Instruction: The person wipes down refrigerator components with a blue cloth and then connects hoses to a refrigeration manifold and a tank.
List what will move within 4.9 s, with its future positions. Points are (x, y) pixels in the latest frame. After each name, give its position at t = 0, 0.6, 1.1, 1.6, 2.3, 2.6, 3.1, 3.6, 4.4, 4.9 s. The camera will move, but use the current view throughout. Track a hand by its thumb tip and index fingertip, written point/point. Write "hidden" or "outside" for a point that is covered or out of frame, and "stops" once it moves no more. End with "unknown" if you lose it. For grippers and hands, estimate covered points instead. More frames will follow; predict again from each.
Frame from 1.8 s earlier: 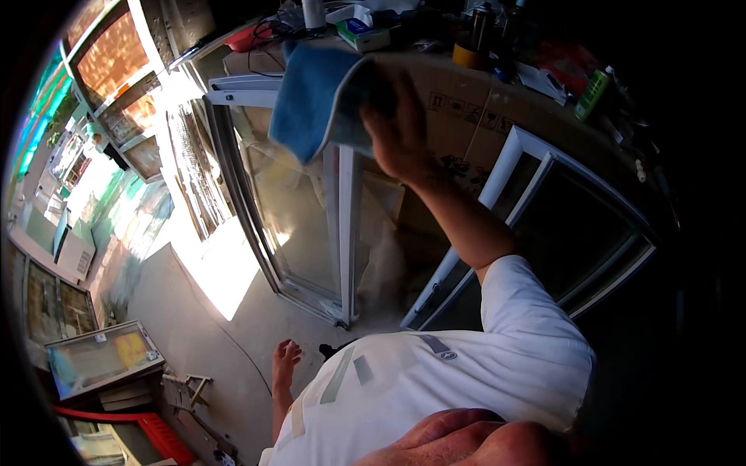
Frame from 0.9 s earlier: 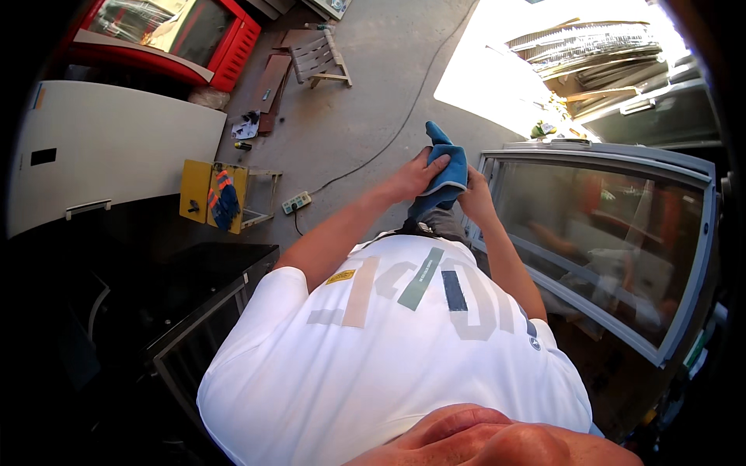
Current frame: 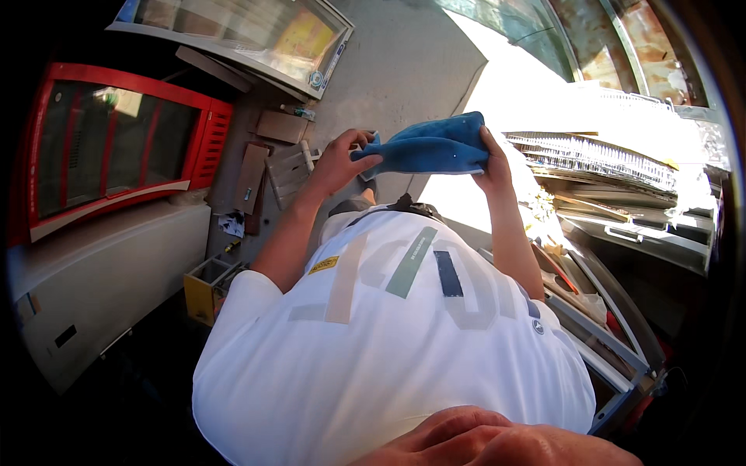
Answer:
blue cloth: (429, 147) outside outside outside outside outside outside outside outside (620, 6)
left hand: (379, 159)/(367, 148) outside outside outside outside outside outside outside outside (625, 11)/(626, 13)
right hand: (483, 127)/(469, 121) outside outside outside outside outside outside outside outside (622, 7)/(622, 12)

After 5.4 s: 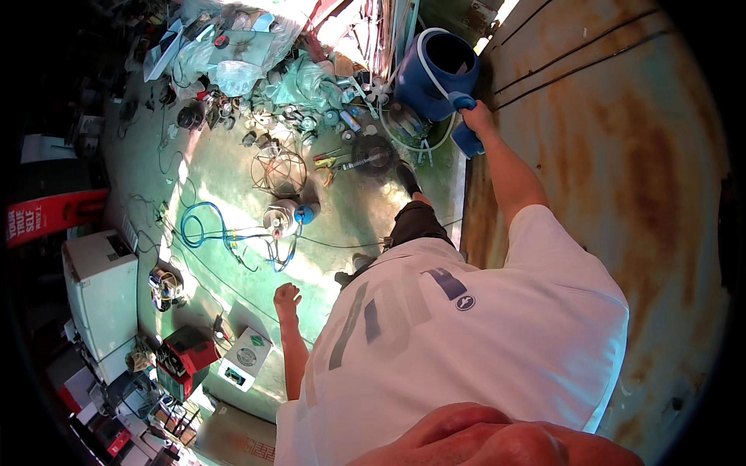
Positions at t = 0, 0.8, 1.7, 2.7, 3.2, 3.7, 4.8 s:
blue cloth: (465, 126) hidden (447, 72) (535, 109) (503, 131) (477, 124) (264, 275)
left hand: (290, 287)/(290, 283) (340, 298)/(340, 300) (349, 296)/(349, 299) (325, 324)/(330, 324) (313, 341)/(313, 337) (321, 271)/(320, 264) (247, 292)/(246, 277)
right hand: (461, 108)/(473, 104) (443, 81)/(445, 80) (443, 75)/(451, 67) (550, 105)/(551, 94) (524, 120)/(519, 120) (493, 117)/(491, 105) (257, 268)/(256, 272)

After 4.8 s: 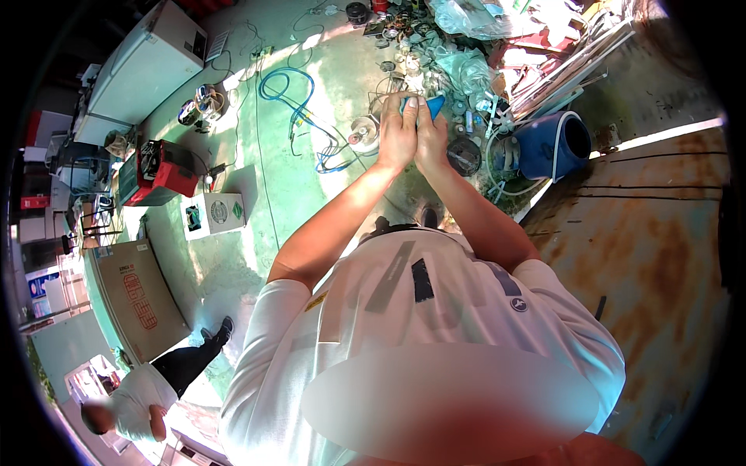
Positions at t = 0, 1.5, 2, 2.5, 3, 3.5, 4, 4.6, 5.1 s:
blue cloth: (424, 107) (579, 150) hidden hidden hidden (571, 143) (597, 168) (623, 192) (584, 196)
left hand: (411, 100)/(412, 95) (397, 129)/(388, 130) (377, 222)/(363, 226) (363, 206)/(343, 210) (365, 181)/(344, 182) (369, 205)/(355, 209) (368, 219)/(361, 223) (320, 232)/(320, 235) (304, 259)/(303, 260)
right hand: (421, 101)/(410, 105) (573, 147)/(582, 152) (552, 147)/(559, 148) (546, 154)/(550, 152) (555, 144)/(559, 141) (566, 142)/(573, 140) (604, 165)/(602, 163) (625, 183)/(636, 194) (597, 201)/(590, 196)

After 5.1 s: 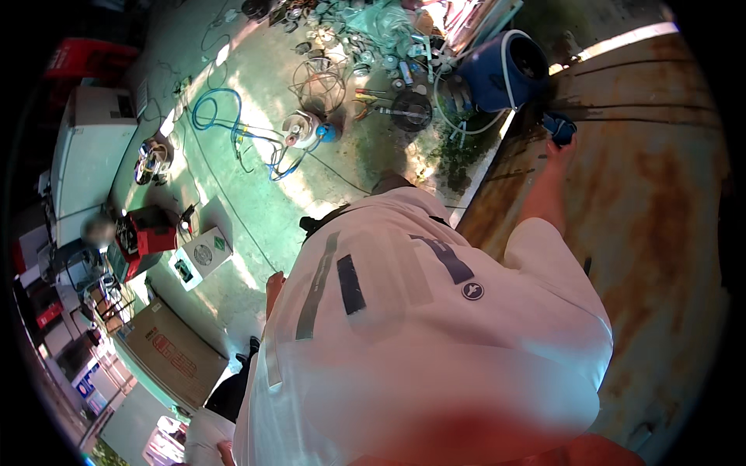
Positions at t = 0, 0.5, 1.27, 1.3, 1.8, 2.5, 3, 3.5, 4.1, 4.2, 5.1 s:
blue cloth: (559, 128) (567, 121) (593, 134) (594, 135) (601, 141) (602, 122) (607, 127) (572, 131) (253, 174) (214, 208) (137, 181)
left hand: (282, 271)/(283, 271) (300, 271)/(299, 275) unknown
right hand: (576, 133)/(567, 127) (578, 121)/(568, 112) (607, 135)/(601, 120) (609, 136)/(603, 122) (616, 155)/(608, 133) (616, 120)/(609, 117) (626, 122)/(619, 120) (566, 119)/(581, 126) (240, 173)/(242, 162) (203, 211)/(203, 198) (129, 177)/(132, 170)

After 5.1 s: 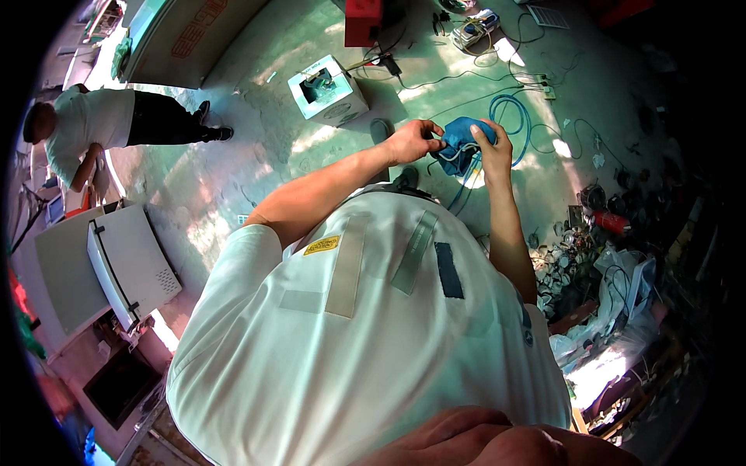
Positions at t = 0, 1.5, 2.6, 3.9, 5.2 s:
blue cloth: (463, 144) outside outside outside outside
left hand: (443, 146)/(443, 139) outside outside outside (419, 76)/(408, 86)
right hand: (473, 127)/(480, 122) outside outside outside outside

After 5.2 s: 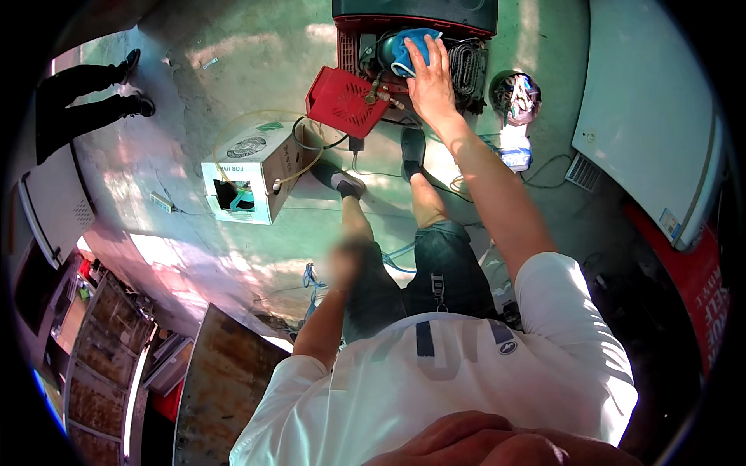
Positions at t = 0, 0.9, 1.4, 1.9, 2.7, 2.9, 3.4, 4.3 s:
blue cloth: (413, 50) (425, 50) (421, 41) stops
right hand: (413, 76)/(408, 42) (402, 65)/(417, 36) (400, 47)/(429, 28) (402, 44)/(430, 28) (393, 49)/(430, 28) (396, 48)/(432, 28) (396, 48)/(432, 28) (405, 47)/(432, 28)

